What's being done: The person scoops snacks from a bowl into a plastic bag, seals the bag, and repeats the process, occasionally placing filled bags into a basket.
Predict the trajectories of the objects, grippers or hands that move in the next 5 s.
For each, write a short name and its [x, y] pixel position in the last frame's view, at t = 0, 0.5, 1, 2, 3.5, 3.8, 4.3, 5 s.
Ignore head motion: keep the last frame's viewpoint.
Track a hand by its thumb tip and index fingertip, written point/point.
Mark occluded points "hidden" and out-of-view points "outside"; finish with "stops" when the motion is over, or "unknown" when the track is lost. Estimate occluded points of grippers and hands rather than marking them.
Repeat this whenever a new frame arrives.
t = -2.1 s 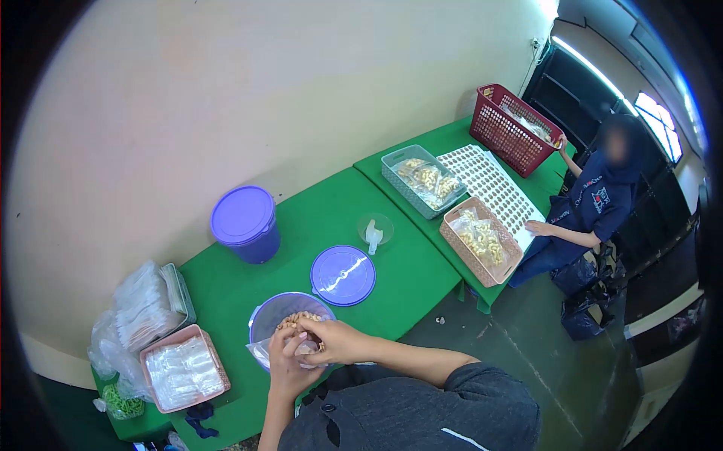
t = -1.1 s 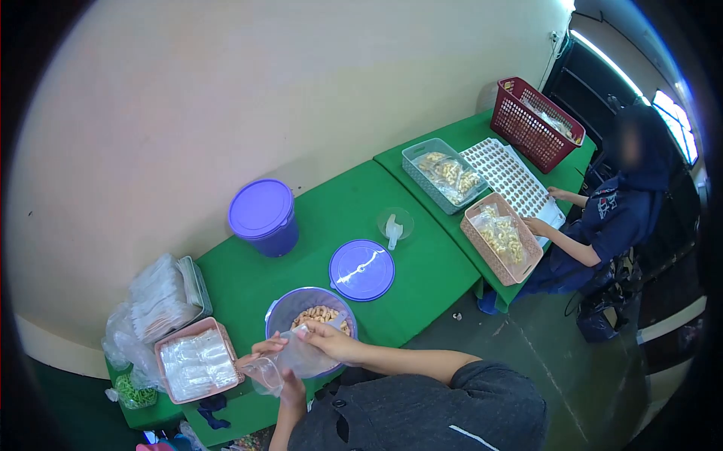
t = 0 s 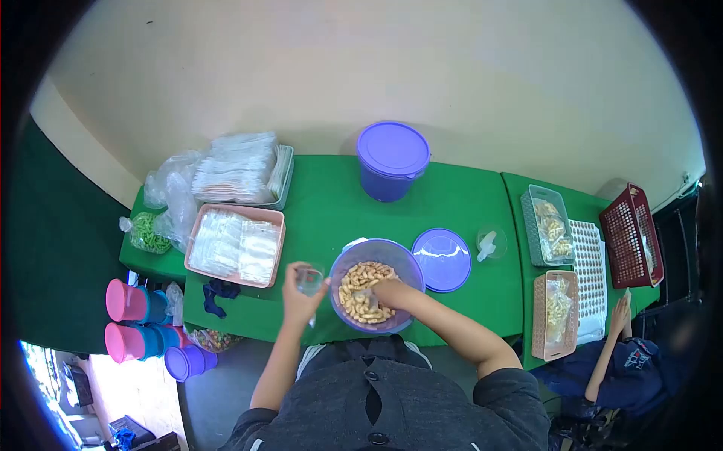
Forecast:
clear plastic zip bag: [310, 285] [311, 282] [330, 275] [379, 276] [323, 256] [297, 256] [357, 276] [344, 271]
translucent plastic scoop: [367, 297] [366, 295] [394, 276] [415, 272] [366, 300] [367, 291] [421, 249] [425, 251]
left hand: [331, 285]/[311, 271] [331, 285]/[311, 265] [371, 294]/[369, 259] [402, 296]/[394, 259] [346, 267]/[318, 216] [314, 261]/[284, 215] [372, 294]/[366, 239] [353, 267]/[339, 246]
right hand: [382, 302]/[382, 301] [383, 291]/[377, 289] [421, 273]/[417, 266] [425, 273]/[426, 252] [366, 283]/[366, 287] [387, 260]/[380, 266] [471, 237]/[461, 228] [440, 250]/[444, 239]

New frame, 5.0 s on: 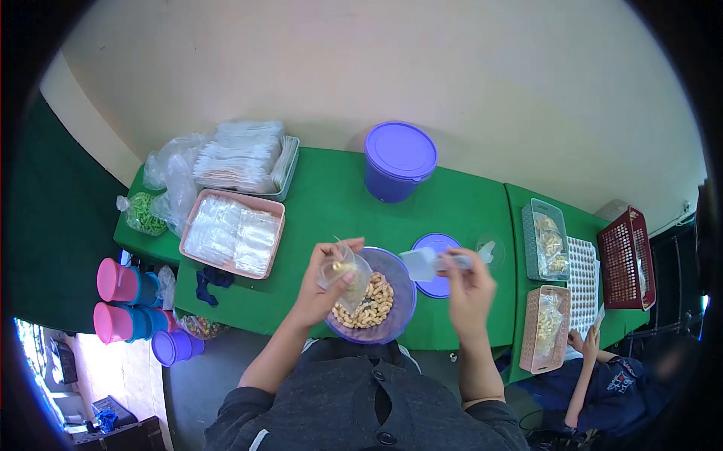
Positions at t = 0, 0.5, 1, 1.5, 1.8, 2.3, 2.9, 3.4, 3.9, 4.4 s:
clear plastic zip bag: [347, 277] [351, 284] [371, 296] [391, 324] [538, 287] [550, 325] hidden hidden hidden hidden
clear plastic zip bag: hidden hidden hidden hidden hidden hidden [291, 232] [351, 272] [365, 312] [359, 308]
translucent plastic scoop: [429, 264] [378, 298] [378, 298] [378, 298] [378, 298] [378, 298] [378, 298] hidden hidden hidden
left hand: [357, 275]/[343, 251] [352, 281]/[343, 260] [367, 290]/[365, 290] [371, 301]/[378, 291] [259, 254]/[252, 241] [250, 250]/[239, 241] [282, 258]/[285, 248] [343, 305]/[287, 266] [377, 326]/[375, 298] [372, 318]/[369, 299]
right hand: [446, 265]/[450, 253] [383, 280]/[380, 269] [380, 293]/[383, 282] [417, 302]/[414, 299] [545, 303]/[543, 300] [539, 329]/[547, 342] [385, 278]/[391, 260] [366, 302]/[370, 299] [363, 325]/[368, 325] [376, 314]/[387, 312]

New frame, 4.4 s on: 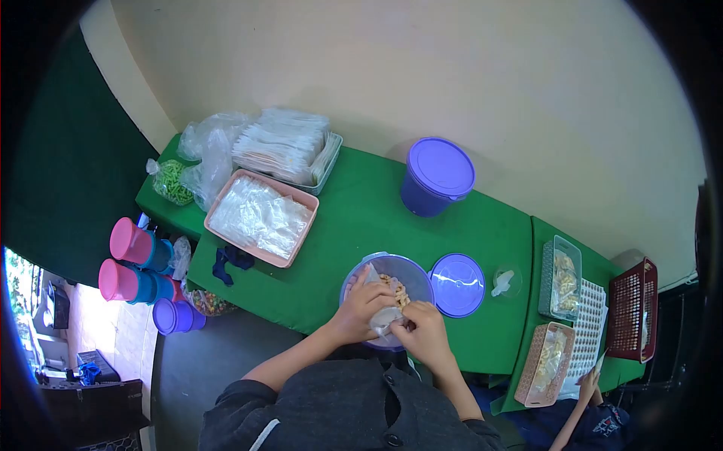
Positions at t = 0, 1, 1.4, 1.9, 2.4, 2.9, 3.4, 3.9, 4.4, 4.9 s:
clear plastic zip bag: [383, 312] [376, 312] [350, 317] [316, 286] [318, 284] [329, 282] [350, 290] [376, 291] [389, 300] [372, 289]
translucent plastic scoop: hidden hidden hidden [389, 319] [374, 301] [372, 308] [409, 297] [429, 302] [427, 312] [446, 294]
left hand: [393, 324]/[394, 306] [399, 321]/[386, 301] [374, 326]/[361, 302] [338, 290]/[324, 263] [334, 287]/[325, 265] [339, 288]/[332, 263] [378, 310]/[382, 274] [405, 313]/[404, 273] [408, 325]/[420, 291] [394, 294]/[384, 258]
right hand: [399, 321]/[409, 321] [404, 281]/[387, 287] [382, 288]/[378, 304] [396, 304]/[395, 301] [382, 295]/[381, 290] [387, 303]/[387, 300] [434, 296]/[434, 293] [446, 317]/[450, 295] [434, 316]/[443, 310] [469, 290]/[463, 283]

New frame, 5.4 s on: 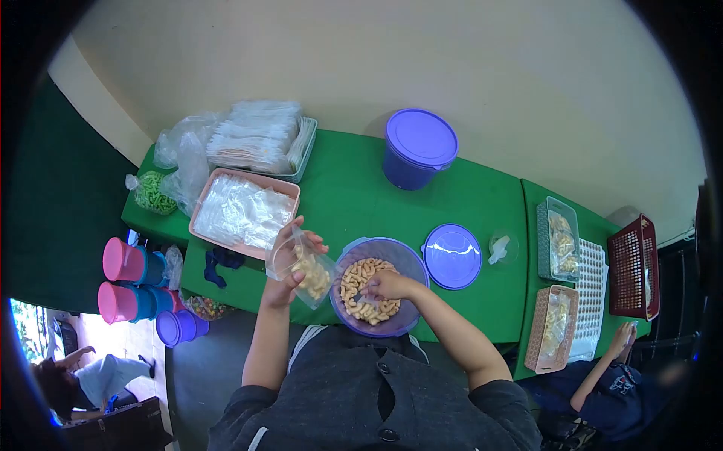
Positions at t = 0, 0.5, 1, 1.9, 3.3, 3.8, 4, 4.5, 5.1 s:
clear plastic zip bag: [304, 269] [298, 268] [364, 282] [289, 322] [219, 379] [227, 387] [238, 390] [258, 337] [303, 351]
translucent plastic scoop: [369, 294] [375, 282] [417, 272] [384, 296] hidden hidden hidden hidden hidden
left hand: [303, 275]/[301, 217] [313, 275]/[299, 222] [382, 297]/[389, 250] [306, 318]/[304, 262] [276, 324]/[271, 315] [278, 327]/[277, 317] [283, 329]/[285, 320] [332, 336]/[313, 294] [334, 314]/[337, 298]
right hand: [363, 292]/[367, 294] [401, 254]/[390, 263] [472, 253]/[455, 258] [390, 297]/[393, 293] [290, 319]/[295, 312] [296, 316]/[304, 316] [308, 315]/[313, 317] [333, 310]/[330, 288] [366, 291]/[357, 290]

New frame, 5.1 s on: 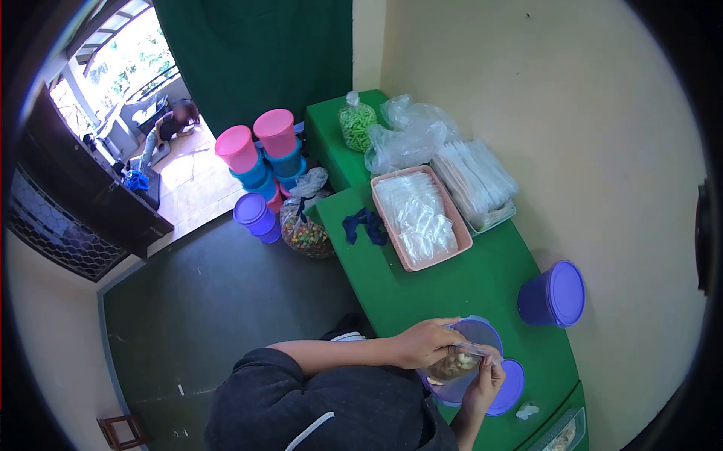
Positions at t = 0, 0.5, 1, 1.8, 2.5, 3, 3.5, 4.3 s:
clear plastic zip bag: [458, 362] [506, 324] [514, 343] [574, 448] [566, 448] stops
clear plastic zip bag: hidden hidden hidden hidden hidden hidden [442, 230] [500, 330]
left hand: [455, 353]/[467, 346] [468, 343]/[473, 325] [468, 333]/[472, 321] [418, 260]/[422, 241] [413, 259]/[414, 248] [415, 247]/[427, 223] [428, 229]/[430, 211] [490, 362]/[508, 342]
right hand: [486, 358]/[479, 352] [464, 356]/[487, 335] [459, 362]/[467, 354] outside [541, 362]/[540, 357] [517, 339]/[514, 333] [514, 342]/[512, 336] [500, 357]/[507, 347]

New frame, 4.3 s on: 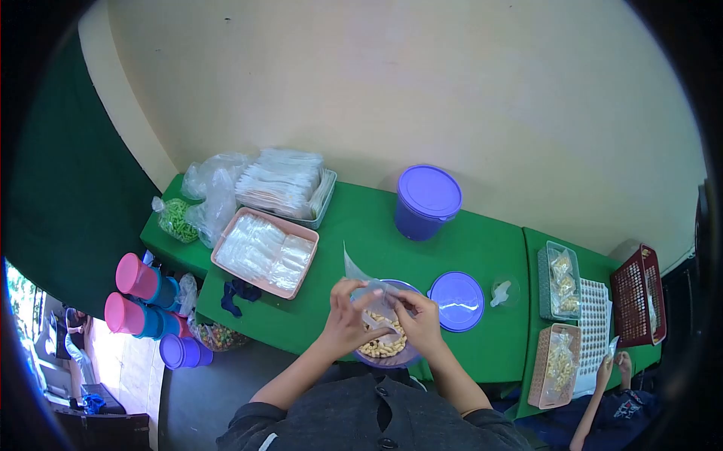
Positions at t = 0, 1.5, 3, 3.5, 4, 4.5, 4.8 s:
clear plastic zip bag: [367, 288] [350, 319] [340, 315] [330, 297] [389, 292] [393, 294] [390, 286]
translucent plastic scoop: hidden hidden [373, 310] [404, 297] [429, 291] [415, 285] [426, 274]
open purple snack bucket: [389, 324] [389, 324] [389, 306] [386, 299] stops
left hand: [385, 316]/[377, 292] [367, 327]/[340, 300] [355, 320]/[344, 293] [347, 297]/[324, 274] [399, 306]/[394, 274] [406, 311]/[406, 279] [402, 301]/[395, 270]
right hand: [393, 303]/[392, 291] [375, 301]/[372, 311] [386, 311]/[386, 314] [422, 295]/[424, 297] [448, 289]/[451, 292] [425, 287]/[424, 272] [443, 271]/[443, 258]

